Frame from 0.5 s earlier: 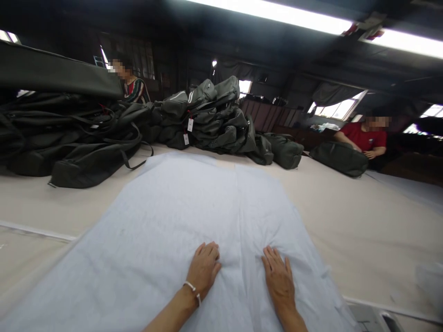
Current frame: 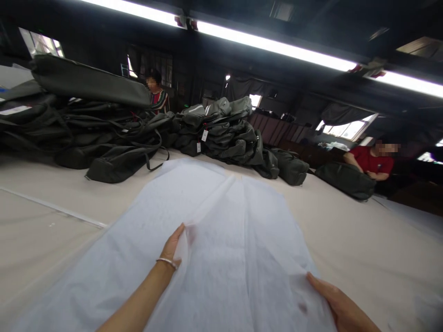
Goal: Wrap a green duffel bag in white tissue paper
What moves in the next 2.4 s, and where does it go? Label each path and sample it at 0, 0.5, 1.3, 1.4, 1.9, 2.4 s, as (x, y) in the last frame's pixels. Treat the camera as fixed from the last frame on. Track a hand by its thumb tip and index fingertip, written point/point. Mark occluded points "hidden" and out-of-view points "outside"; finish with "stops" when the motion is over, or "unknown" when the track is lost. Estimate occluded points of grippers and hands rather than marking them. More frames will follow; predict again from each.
white tissue paper sheet: (208, 251) (194, 262) (196, 247) (196, 247) (198, 246) (195, 250)
left hand: (184, 222)/(187, 230) (184, 234)/(179, 240) (212, 307)/(211, 291) (206, 272)/(208, 259) (164, 253)/(165, 233) (145, 289)/(147, 259)

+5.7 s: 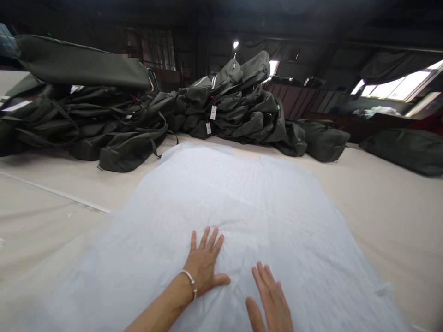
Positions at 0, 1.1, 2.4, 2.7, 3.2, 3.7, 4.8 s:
white tissue paper sheet: (215, 240) (219, 244) (225, 278) (225, 271) (225, 268) (208, 258) (208, 225)
strip of clear tape: hidden hidden hidden hidden hidden (343, 321) (247, 207)
right hand: (249, 296)/(250, 269) (239, 231)/(241, 218) unknown

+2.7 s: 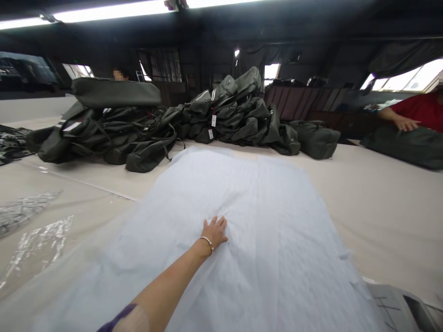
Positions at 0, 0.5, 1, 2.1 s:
white tissue paper sheet: (221, 242) (221, 239) (209, 233) (210, 211)
strip of clear tape: hidden hidden (275, 240) (239, 195)

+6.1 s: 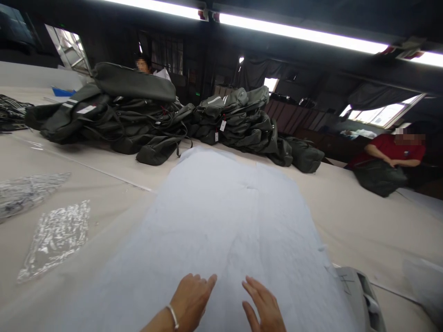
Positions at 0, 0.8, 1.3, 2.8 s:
white tissue paper sheet: (221, 242) (221, 231) (223, 221) (227, 218)
left hand: (199, 303)/(215, 278) (208, 304)/(214, 293) (236, 258)/(236, 241) (234, 273)/(236, 243)

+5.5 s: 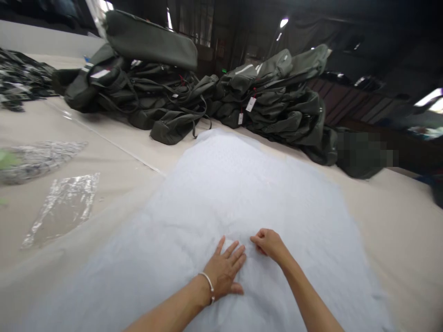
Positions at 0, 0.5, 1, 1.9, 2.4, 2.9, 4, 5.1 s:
white tissue paper sheet: (225, 235) (199, 174) (199, 174) (244, 221) (224, 249) (210, 312) outside outside

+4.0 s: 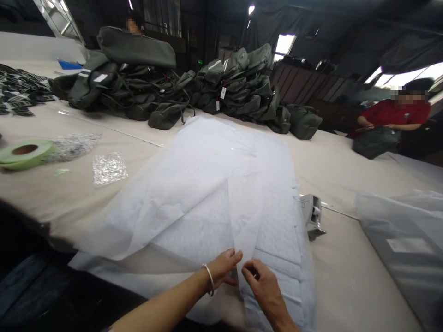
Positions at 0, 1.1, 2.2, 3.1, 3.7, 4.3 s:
left hand: (243, 253)/(245, 255) (209, 262)/(208, 259) (161, 272)/(175, 267) (179, 283)/(184, 285) (170, 280)/(177, 284) (189, 289)/(195, 272)

